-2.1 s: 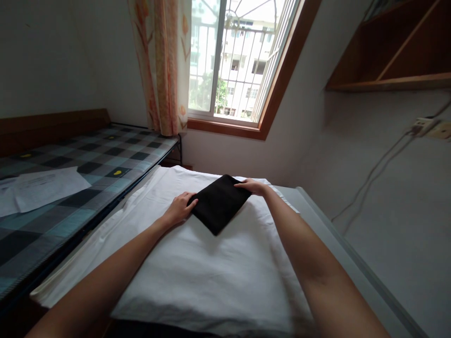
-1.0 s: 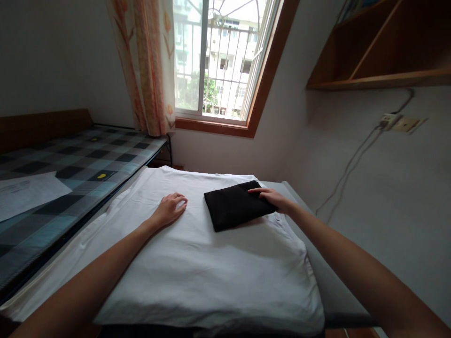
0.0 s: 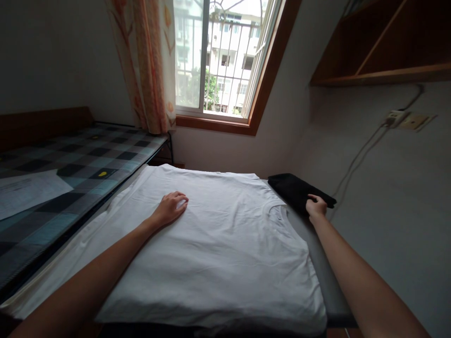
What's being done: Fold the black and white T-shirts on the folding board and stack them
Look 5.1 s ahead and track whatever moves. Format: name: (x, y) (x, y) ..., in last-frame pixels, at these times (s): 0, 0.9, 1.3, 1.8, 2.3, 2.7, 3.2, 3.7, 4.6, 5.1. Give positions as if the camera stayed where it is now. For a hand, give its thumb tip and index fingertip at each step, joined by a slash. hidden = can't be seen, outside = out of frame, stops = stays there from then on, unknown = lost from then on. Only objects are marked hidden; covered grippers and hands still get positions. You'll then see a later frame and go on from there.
white T-shirt: (197, 238) (197, 238) (197, 238) (201, 235) (205, 218) stops
left hand: (187, 204)/(189, 202) (187, 204)/(189, 202) (191, 209)/(192, 199) (193, 212)/(193, 197) (195, 194)/(193, 184) (190, 190)/(189, 185) stops
right hand: (309, 201)/(309, 195) (305, 197)/(306, 199) (281, 196)/(289, 190) (240, 216)/(241, 205) (236, 197)/(236, 190) (239, 196)/(239, 191) stops

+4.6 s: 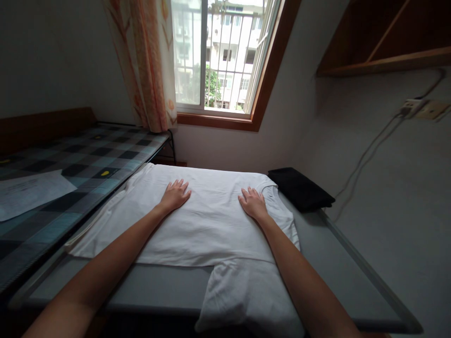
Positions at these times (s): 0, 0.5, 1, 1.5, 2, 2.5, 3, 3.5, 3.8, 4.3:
white T-shirt: (206, 213) (206, 213) (206, 213) (206, 213) (206, 213) (206, 213) (206, 213) (206, 213) (204, 211) (204, 202)
left hand: (190, 192)/(188, 184) (190, 191)/(188, 184) (190, 192)/(188, 184) (190, 192)/(188, 184) (190, 192)/(188, 184) (190, 192)/(188, 184) (190, 191)/(188, 184) (191, 200)/(190, 190) (195, 213)/(194, 198) (193, 201)/(192, 189)

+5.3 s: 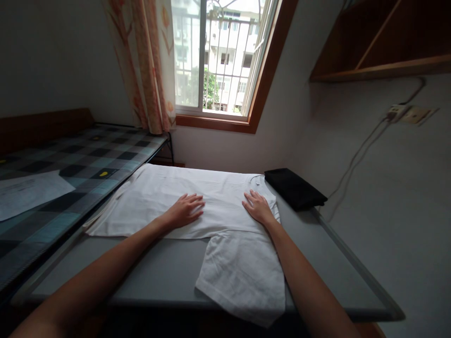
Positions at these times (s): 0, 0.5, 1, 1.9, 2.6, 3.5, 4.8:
white T-shirt: (202, 200) (201, 200) (201, 200) (202, 200) (202, 201) (202, 196) (201, 190)
left hand: (202, 213)/(206, 205) (208, 233)/(219, 227) (208, 248)/(222, 236) (221, 251)/(222, 252) (209, 254)/(219, 250) (215, 228)/(225, 221) (215, 213)/(221, 205)
right hand: (244, 202)/(244, 194) (260, 196)/(256, 192) (262, 198)/(258, 197) (260, 199)/(256, 198) (260, 199)/(256, 198) (259, 198)/(256, 198) (254, 205)/(253, 206)

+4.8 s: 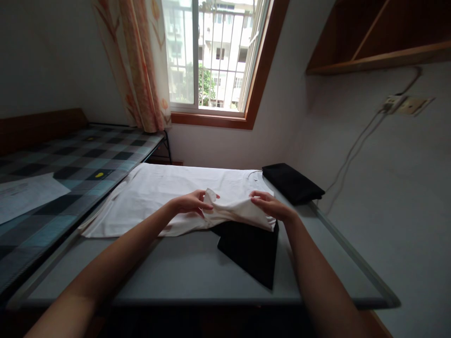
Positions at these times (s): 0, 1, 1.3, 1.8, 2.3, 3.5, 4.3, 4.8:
white T-shirt: (197, 188) (197, 188) (197, 189) (197, 190) (194, 193) (193, 192) (194, 197) (194, 198)
left hand: (213, 210)/(219, 202) (215, 199)/(216, 199) (208, 201)/(212, 200) (209, 199)/(211, 197) (207, 202)/(210, 186) (219, 214)/(224, 204) (207, 201)/(205, 188) unknown
right hand: (251, 201)/(251, 202) (251, 197)/(242, 192) (250, 200)/(247, 194) (251, 200)/(253, 202) (252, 198)/(252, 199) (238, 189)/(237, 186) (233, 191)/(232, 186) (234, 193)/(234, 186)

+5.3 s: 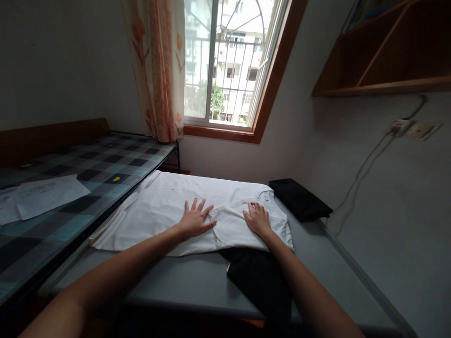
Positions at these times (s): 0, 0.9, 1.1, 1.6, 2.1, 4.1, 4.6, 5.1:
white T-shirt: (201, 210) (201, 211) (201, 211) (199, 213) (198, 210) (207, 197) stops
right hand: (245, 211)/(246, 204) (248, 206)/(248, 204) (249, 209)/(249, 204) (276, 255)/(272, 250) (280, 232)/(277, 231) (270, 208)/(268, 207) stops

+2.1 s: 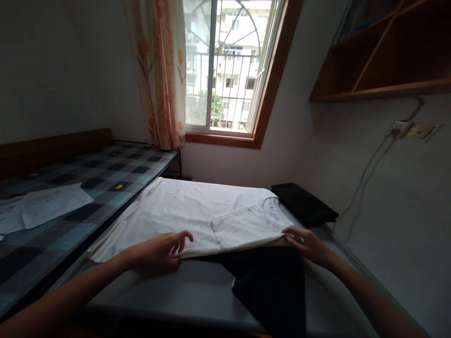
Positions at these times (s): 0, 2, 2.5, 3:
white T-shirt: (201, 216) (209, 203) stops
left hand: (174, 260)/(189, 247) (153, 194)/(145, 197) (155, 194)/(149, 191) unknown
right hand: (285, 238)/(282, 238) (273, 213)/(272, 212) stops

